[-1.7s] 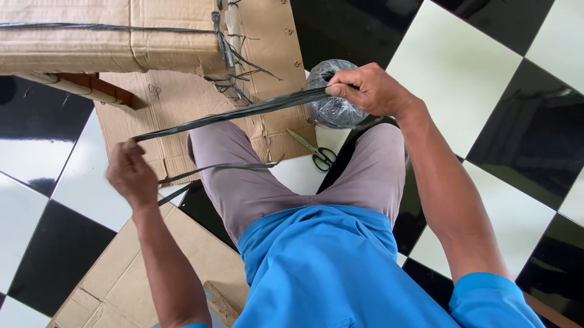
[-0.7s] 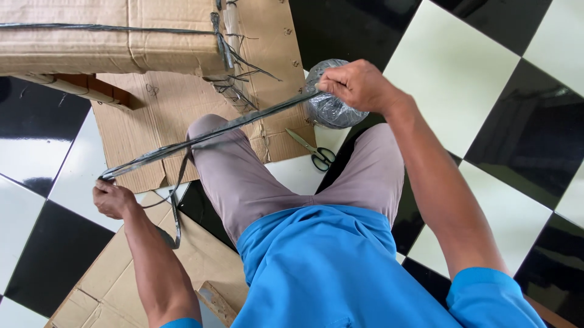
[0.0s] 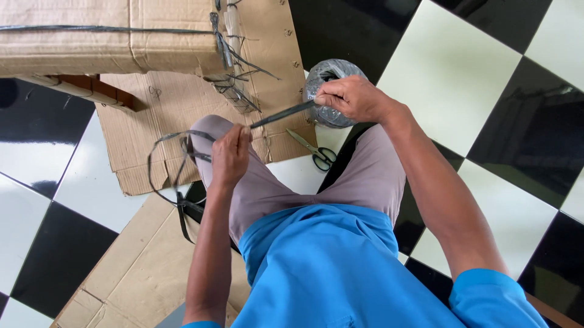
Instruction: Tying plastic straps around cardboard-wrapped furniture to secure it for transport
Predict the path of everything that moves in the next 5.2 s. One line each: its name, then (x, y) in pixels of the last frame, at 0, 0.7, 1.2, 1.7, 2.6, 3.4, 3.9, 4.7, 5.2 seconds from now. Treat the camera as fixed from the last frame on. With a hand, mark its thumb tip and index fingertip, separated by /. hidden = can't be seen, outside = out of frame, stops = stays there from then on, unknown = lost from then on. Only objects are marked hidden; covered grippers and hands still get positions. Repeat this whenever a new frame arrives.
bundle of dark grey plastic straps: (242, 130) (224, 165) (220, 168) (219, 174) (221, 168) (222, 166) (224, 166) (228, 165) (233, 160)
black-handled scissors: (313, 151) (313, 151) (313, 151) (314, 153) (316, 168) (313, 152) (314, 155) (313, 159) (324, 154)
left hand: (248, 130)/(250, 142) (290, 129)/(299, 124) (284, 137)/(293, 134) (281, 136)/(289, 135) (279, 126)/(284, 124) (295, 134)/(297, 132) (295, 135)/(297, 133) (295, 127)/(301, 136) (305, 118)/(296, 116)
right hand: (315, 100)/(326, 105) (341, 98)/(345, 98) (316, 160)/(317, 152) (325, 165)/(325, 156) (317, 184)/(315, 166) (315, 167)/(311, 151) (314, 172)/(314, 153) (313, 177)/(312, 157) (320, 171)/(321, 151)

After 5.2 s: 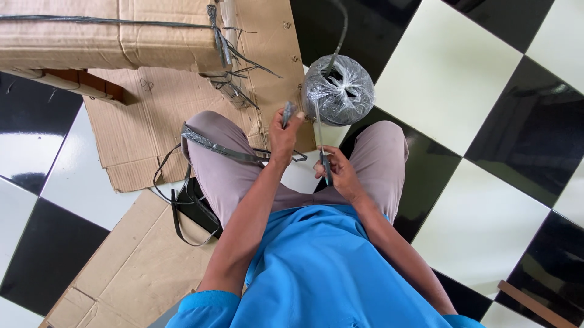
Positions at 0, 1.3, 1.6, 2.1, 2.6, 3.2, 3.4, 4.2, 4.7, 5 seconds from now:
bundle of dark grey plastic straps: (228, 153) (220, 157) (221, 154) (222, 155) (220, 151) (226, 151) (225, 152) (232, 139) (243, 110) (243, 90)
black-handled scissors: (322, 149) (310, 149) (311, 146) (306, 149) stops
left hand: (303, 112)/(294, 109) (266, 115)/(278, 120) (270, 114)/(282, 120) (272, 114)/(285, 119) (270, 109)/(283, 111) (271, 103)/(285, 108) (268, 104)/(283, 109) (264, 99)/(282, 116) (120, 91)/(150, 97) (24, 144)/(52, 142)
right hand: (317, 166)/(319, 146) (317, 165)/(316, 156) (320, 162)/(317, 152) (302, 108)/(305, 106) (324, 54)/(317, 46) (308, 138)/(301, 129) (310, 142)/(304, 134) (285, 151)/(288, 116) (298, 112)/(300, 103) (349, 31)/(365, 48)

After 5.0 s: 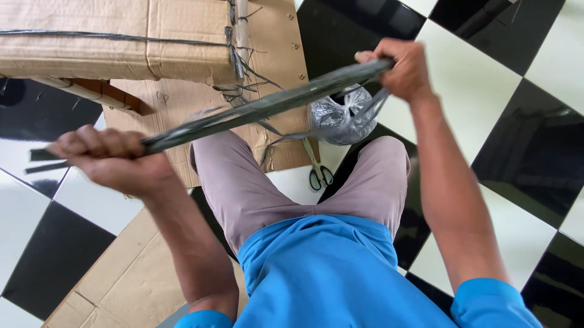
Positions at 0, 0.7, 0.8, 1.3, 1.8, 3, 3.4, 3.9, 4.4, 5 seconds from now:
bundle of dark grey plastic straps: (260, 109) (259, 134) (251, 134) (258, 144) (273, 111) (271, 110) (255, 150) (260, 152) (273, 137) (273, 138)
left hand: (56, 158)/(82, 157) (117, 157)/(130, 170) (134, 134)/(119, 173) (295, 118)/(290, 133) (252, 112)/(260, 122) (242, 111)/(240, 133) (313, 133)/(304, 96) (318, 144)/(314, 110) (284, 127)/(292, 122) (277, 130)/(284, 124)
right hand: (359, 55)/(373, 70) (354, 93)/(365, 103) (338, 100)/(355, 110) (317, 120)/(328, 123) (323, 86)/(332, 90) (330, 91)/(343, 96) (305, 123)/(319, 119) (314, 129)/(321, 126) (326, 146)/(331, 156) (323, 174)/(325, 170)

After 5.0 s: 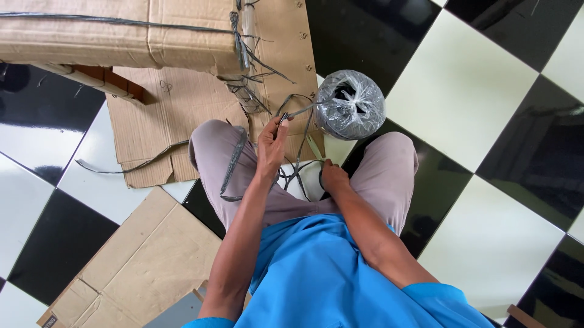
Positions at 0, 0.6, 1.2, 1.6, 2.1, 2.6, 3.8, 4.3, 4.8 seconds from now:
bundle of dark grey plastic straps: (278, 132) (275, 115) (283, 124) (287, 132) (291, 134) (290, 134) (283, 142) (272, 142) (276, 143)
black-handled scissors: (320, 160) (309, 166) (322, 156) (320, 150) (321, 150) (317, 152) (311, 158) (322, 158) (316, 165)
left hand: (283, 123)/(291, 118) (280, 104)/(287, 97) (295, 118)/(295, 110) (303, 127)/(305, 123) (304, 131)/(304, 130) (303, 135)/(301, 122) (316, 124)/(317, 122) (263, 97)/(277, 99) (276, 103)/(290, 105)
right hand: (328, 170)/(330, 166) (320, 171)/(320, 169) (329, 177)/(322, 156) (326, 171)/(320, 149) (325, 168)/(318, 149) (322, 170)/(316, 153) (310, 179)/(309, 155) (327, 177)/(330, 162) (323, 177)/(321, 173)

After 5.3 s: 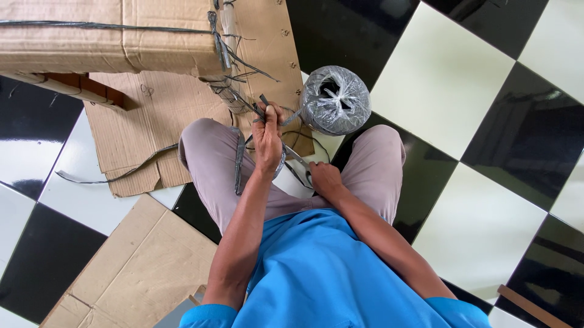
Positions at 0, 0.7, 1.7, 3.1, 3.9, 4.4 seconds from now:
bundle of dark grey plastic straps: (269, 141) (262, 135) (259, 131) (259, 115) (267, 127) (267, 110)
black-handled scissors: (306, 165) (333, 155) stops
left hand: (268, 108)/(282, 116) (272, 107)/(287, 118) (136, 103)/(161, 115) (161, 123)/(165, 131) (180, 116)/(189, 126) (314, 154)/(313, 173)
right hand: (316, 170)/(314, 164) (287, 139)/(282, 115) (296, 147)/(305, 137) (320, 96)/(340, 104) (327, 129)/(337, 132) (322, 109)/(339, 112)

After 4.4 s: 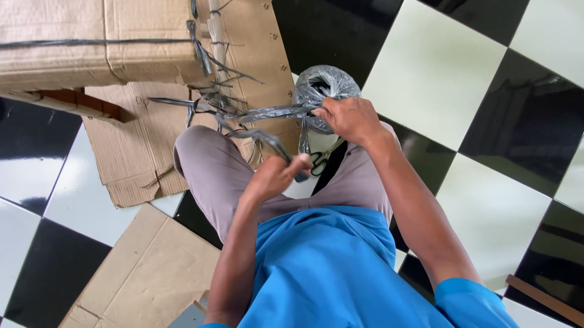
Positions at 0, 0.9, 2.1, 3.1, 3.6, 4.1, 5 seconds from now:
bundle of dark grey plastic straps: (260, 115) (284, 123) (254, 140) (270, 138) (268, 134) (265, 134) (257, 132)
left hand: (308, 156)/(309, 175) (273, 134)/(270, 128) (316, 140)/(316, 121) (270, 130)/(286, 125) (269, 127)/(281, 122) (269, 127)/(274, 124) (267, 122)/(266, 119)
right hand: (314, 111)/(332, 113) (324, 116)/(335, 122) (310, 130)/(321, 131) (317, 160)/(326, 151) (317, 172)/(320, 160) (317, 175)/(314, 161) (320, 168)/(324, 162)

